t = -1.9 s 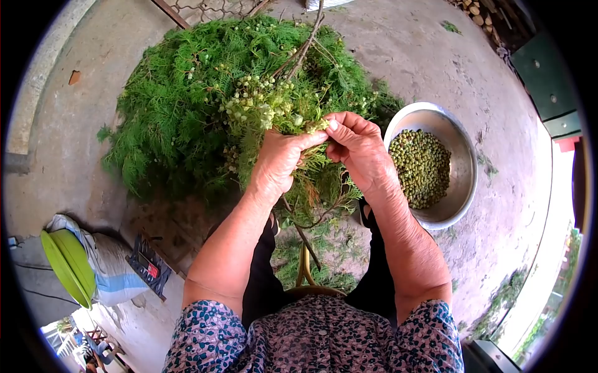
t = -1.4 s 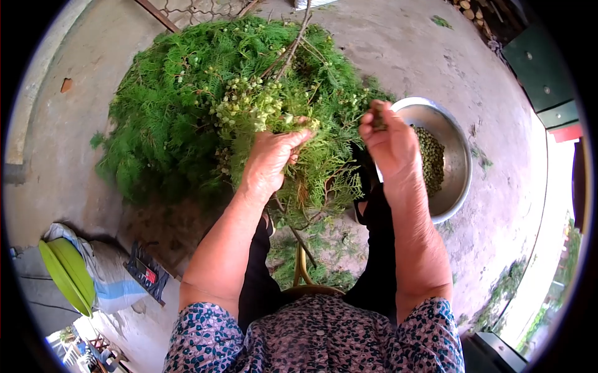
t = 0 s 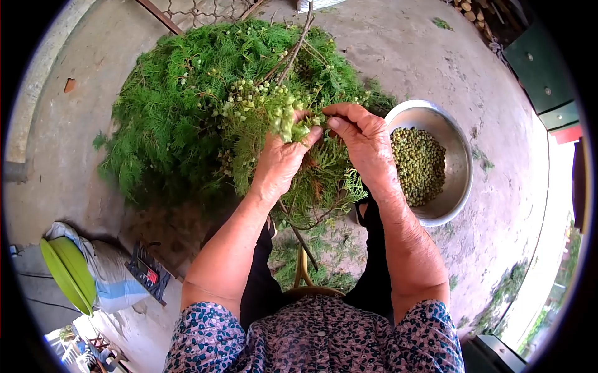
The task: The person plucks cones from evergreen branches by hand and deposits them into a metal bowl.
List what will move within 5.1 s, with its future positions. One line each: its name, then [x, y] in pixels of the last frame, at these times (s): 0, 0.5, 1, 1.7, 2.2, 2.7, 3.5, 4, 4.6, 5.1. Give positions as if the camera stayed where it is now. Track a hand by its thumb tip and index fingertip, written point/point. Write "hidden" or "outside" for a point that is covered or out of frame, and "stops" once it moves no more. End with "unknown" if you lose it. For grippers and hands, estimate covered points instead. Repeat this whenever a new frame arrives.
handful of green cones: hidden [326, 137] [324, 127] [329, 135] [328, 134] [328, 133] [407, 133] hidden hidden hidden
left hand: [320, 129]/[311, 118] [314, 136]/[308, 124] [307, 125]/[306, 122] [311, 132]/[299, 125] [311, 134]/[308, 129] [300, 123]/[294, 114] [318, 133]/[307, 123] [330, 142]/[322, 133] [322, 156]/[326, 144] [312, 134]/[303, 124]
right hand: [332, 125]/[328, 114] [328, 119]/[320, 128] [331, 116]/[324, 119] [335, 117]/[328, 115] [318, 129]/[319, 126] [332, 115]/[327, 113] [410, 117]/[405, 113] [438, 115]/[432, 105] [321, 144]/[319, 129] [332, 129]/[330, 129]

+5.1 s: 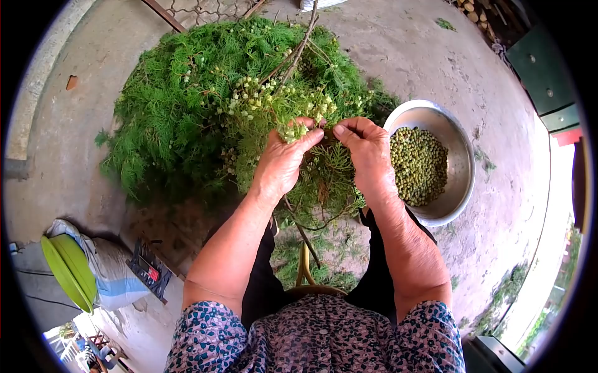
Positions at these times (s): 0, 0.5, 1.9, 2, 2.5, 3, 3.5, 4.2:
evergreen branch with cones: [293, 149] [291, 152] [288, 152] [285, 152] [275, 151] [279, 149] [286, 147] [285, 149]
handful of green cones: hidden hidden [334, 128] [334, 131] [332, 136] stops
left hand: [318, 132]/[309, 122] [312, 126]/[307, 120] [316, 144]/[316, 134] [317, 143]/[315, 134] [328, 139]/[323, 132] [322, 136]/[323, 132] [322, 136]/[323, 131] [317, 137]/[318, 132]
right hand: [337, 128]/[336, 127] [337, 121]/[342, 109] [320, 140]/[325, 123] [321, 139]/[324, 125] [328, 125]/[326, 130] [331, 119]/[322, 123] [334, 121]/[324, 120] [334, 123]/[324, 120]

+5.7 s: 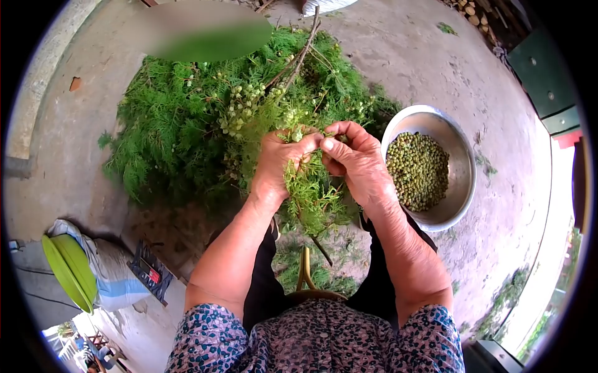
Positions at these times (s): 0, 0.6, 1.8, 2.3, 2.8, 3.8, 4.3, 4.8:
handful of green cones: [340, 140] [344, 143] [346, 155] [344, 151] [343, 150] [342, 148] [339, 154] [345, 141]
left hand: [318, 140]/[317, 138] [318, 146]/[322, 141] [326, 151]/[318, 137] [318, 137]/[320, 132] [322, 142]/[323, 139] [327, 147]/[328, 143] [319, 142]/[318, 142] [323, 148]/[320, 150]
right hand: [330, 140]/[327, 135] [317, 150]/[319, 135] [339, 132]/[334, 135] [339, 130]/[333, 133] [345, 126]/[338, 133] [347, 121]/[338, 135] [333, 132]/[330, 136] [326, 138]/[326, 136]

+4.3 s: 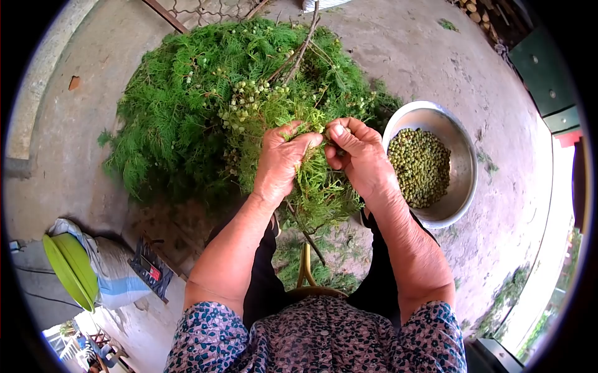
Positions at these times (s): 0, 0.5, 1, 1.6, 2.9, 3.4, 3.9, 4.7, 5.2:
evergreen branch with cones: [293, 151] [292, 152] [300, 153] [310, 166] [304, 191] [303, 217] [303, 226] [304, 222] [310, 234]
handful of green cones: [339, 149] [345, 136] [396, 138] hidden hidden hidden hidden hidden hidden
left hand: [319, 137]/[317, 137] [323, 143]/[320, 145] [311, 126]/[309, 125] [302, 129]/[303, 126] [300, 242]/[295, 224] [299, 209]/[301, 208] [300, 212]/[303, 208] [314, 240]/[315, 233] [332, 260]/[336, 256]
right hand: [333, 127]/[330, 131] [326, 133]/[326, 131] [401, 125]/[395, 122] [457, 148]/[450, 142] [346, 225]/[341, 216] [341, 241]/[335, 231] [339, 246]/[333, 237] [368, 261]/[387, 255] [342, 249]/[338, 238]

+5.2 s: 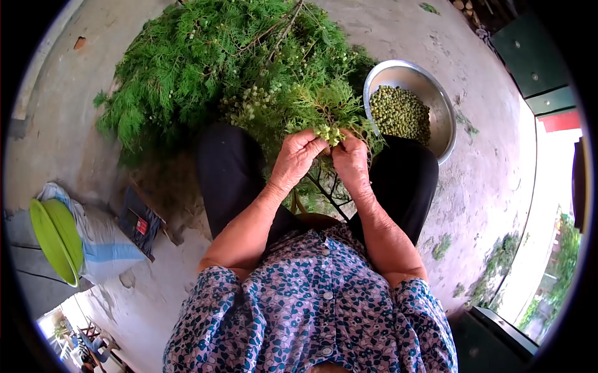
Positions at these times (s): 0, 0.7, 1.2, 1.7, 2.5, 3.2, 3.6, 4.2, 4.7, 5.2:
left hand: [328, 142]/[331, 141] [319, 140]/[321, 137] [316, 143]/[315, 145] [317, 142]/[316, 145] [320, 144]/[314, 151] [316, 150]/[317, 155] [317, 141]/[320, 145] [313, 138]/[316, 147] [317, 140]/[314, 141] [310, 140]/[307, 144]
right hand: [336, 142]/[331, 132] [322, 138]/[325, 130] [338, 127]/[334, 125] [323, 137]/[323, 133] [342, 126]/[339, 123] [321, 143]/[321, 135] [323, 138]/[321, 135] [335, 130]/[332, 127] [322, 142]/[324, 131] [335, 129]/[335, 124]

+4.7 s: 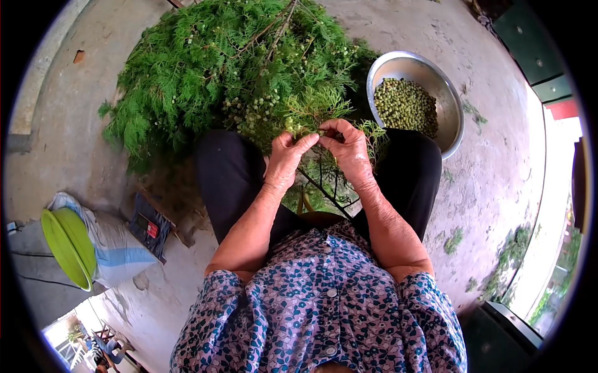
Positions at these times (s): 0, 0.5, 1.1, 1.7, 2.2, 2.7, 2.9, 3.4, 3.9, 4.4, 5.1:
left hand: [317, 138]/[314, 139] [310, 139]/[307, 143] [309, 139]/[308, 137] [315, 153]/[318, 145] [314, 147]/[314, 136] [313, 140]/[315, 139] [316, 142]/[315, 143] [310, 139]/[312, 136] [313, 144]/[315, 140] [313, 138]/[314, 136] [297, 127]/[298, 131]
right hand: [322, 140]/[324, 129] [335, 126]/[334, 121] [321, 139]/[321, 129] [311, 146]/[312, 130] [318, 141]/[318, 131] [326, 130]/[322, 130] [339, 121]/[334, 121] [324, 129]/[323, 132] [330, 127]/[322, 134] [319, 132]/[321, 127] [343, 116]/[329, 119]

